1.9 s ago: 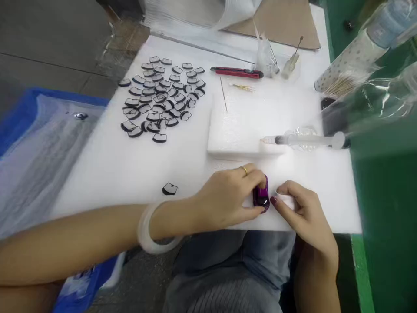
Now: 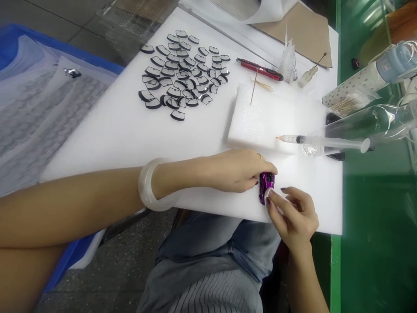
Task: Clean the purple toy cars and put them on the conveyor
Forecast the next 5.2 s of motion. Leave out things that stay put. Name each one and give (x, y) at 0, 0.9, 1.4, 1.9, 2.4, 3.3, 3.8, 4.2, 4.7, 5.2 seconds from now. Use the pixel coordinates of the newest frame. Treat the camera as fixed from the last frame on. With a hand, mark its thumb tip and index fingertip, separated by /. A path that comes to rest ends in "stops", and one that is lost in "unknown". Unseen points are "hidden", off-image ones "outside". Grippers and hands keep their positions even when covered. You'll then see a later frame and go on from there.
purple toy car: (266, 188) (275, 193) (276, 193) (276, 190) (378, 256) (378, 256) (378, 256) (378, 256) (378, 256) hidden
purple toy car: hidden (373, 157) (373, 157) (373, 157) (373, 157) (355, 201) (278, 197) (284, 196) (289, 194) (287, 193)
white wiping tissue: (270, 195) (318, 190) stops
plastic syringe with orange tip: (324, 142) (324, 142) (324, 142) (324, 142) (324, 142) (324, 142) (304, 155) (315, 179) (336, 209) (337, 210)
left hand: (257, 177)/(275, 179) (272, 186)/(272, 181) (271, 186)/(272, 179) (268, 181)/(279, 176) (258, 183)/(250, 191) (255, 200)/(260, 182) (254, 218)/(258, 194) (264, 208)/(275, 187) (271, 205)/(278, 186) (270, 205)/(277, 185)
right hand: (273, 197)/(270, 193) (274, 205)/(286, 198) (279, 202)/(279, 198) (275, 196)/(290, 180) (361, 207)/(366, 205) (325, 201)/(327, 189) (294, 150)/(288, 142) (335, 190)/(309, 178) (409, 235)/(324, 220) (402, 237)/(318, 219)

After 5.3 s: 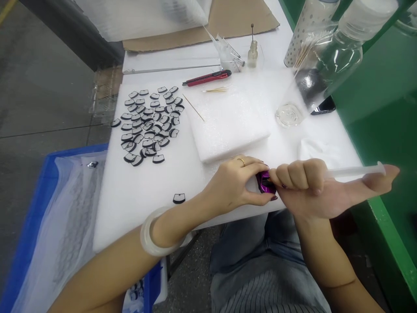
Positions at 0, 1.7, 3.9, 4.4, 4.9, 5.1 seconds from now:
white wiping tissue: (317, 150) (317, 150) (408, 131) (369, 91) (372, 103) outside
plastic syringe with orange tip: (331, 173) (360, 128) (277, 119) stops
clear bottle with white cap: (326, 68) (326, 68) (326, 68) (359, 78) (382, 68) (341, 71)
black-edged toy car window piece: (179, 198) (179, 198) (235, 198) (265, 184) (263, 174) (263, 173)
left hand: (272, 196)/(270, 173) (277, 206)/(265, 175) (240, 203)/(244, 196) (266, 188)/(270, 186) (268, 174)/(266, 172) (266, 176)/(268, 171)

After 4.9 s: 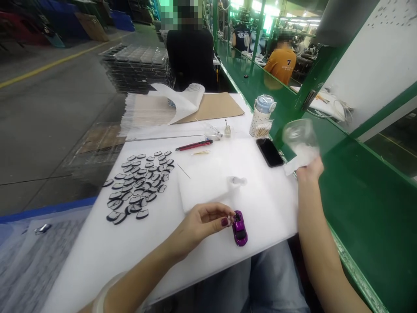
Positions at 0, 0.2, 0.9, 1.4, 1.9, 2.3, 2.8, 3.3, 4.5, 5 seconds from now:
white wiping tissue: (300, 160) (295, 127) (235, 222) (238, 233) (262, 235) (259, 234) (259, 235) (260, 236) (275, 233) (290, 196)
clear bottle with white cap: (300, 141) (273, 147) (266, 154) stops
black-edged toy car window piece: (231, 219) (228, 218) (220, 218) (220, 216) (239, 226) (240, 224) (238, 225) (237, 226) (237, 229) (238, 225)
left hand: (233, 219)/(234, 217) (230, 220)/(234, 216) (228, 223)/(233, 221) (227, 226)/(230, 218) (241, 237)/(242, 230) (242, 236)/(240, 229) (237, 233)/(237, 222) (235, 234)/(235, 223) (238, 238)/(234, 225) (229, 219)/(233, 220)
right hand: (319, 142)/(312, 141) (290, 136)/(296, 125) (234, 226)/(227, 223) (238, 229)/(232, 227) (251, 226)/(249, 228) (248, 227)/(246, 229) (246, 229)/(245, 229) (246, 229)/(245, 230) (261, 221)/(260, 221) (238, 227)/(241, 214)

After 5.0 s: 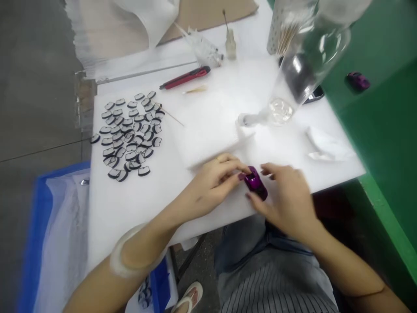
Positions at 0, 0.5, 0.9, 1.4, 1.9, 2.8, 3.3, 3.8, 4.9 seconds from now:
purple toy car: (255, 183) (324, 188) (377, 193) outside outside hidden hidden hidden hidden
purple toy car: (358, 81) (358, 81) (379, 86) (275, 178) (253, 183) (257, 190) stops
plastic syringe with orange tip: (257, 119) (257, 119) (257, 119) (257, 119) (254, 133) (316, 167) (316, 172) (319, 188) (317, 206)
left hand: (244, 176)/(249, 177) (250, 185)/(250, 183) (247, 189)/(255, 187) (247, 199)/(241, 183) (254, 212)/(256, 183) (263, 207)/(261, 178) (263, 206)/(260, 177) (264, 205)/(259, 176) (266, 204)/(262, 178)

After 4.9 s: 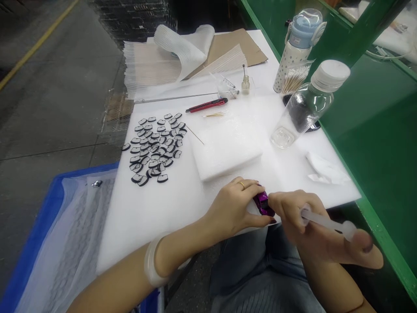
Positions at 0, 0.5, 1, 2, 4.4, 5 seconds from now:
plastic syringe with orange tip: (313, 217) (373, 173) (264, 151) stops
right hand: (368, 236)/(309, 230) (384, 155)/(330, 188) (355, 148)/(345, 144) (346, 164)/(347, 174) unknown

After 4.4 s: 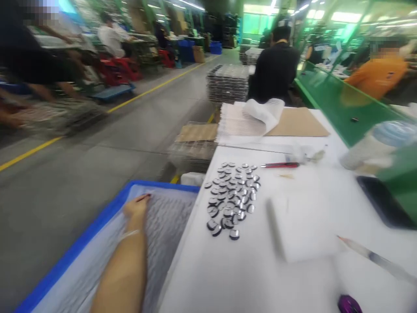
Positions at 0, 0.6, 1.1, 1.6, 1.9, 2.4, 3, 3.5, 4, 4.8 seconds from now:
purple toy car: (349, 305) (349, 305) (349, 305) (349, 305) (349, 305) (349, 305) (349, 305) outside outside outside
black-edged toy car window piece: hidden hidden hidden hidden (263, 281) outside outside outside outside outside

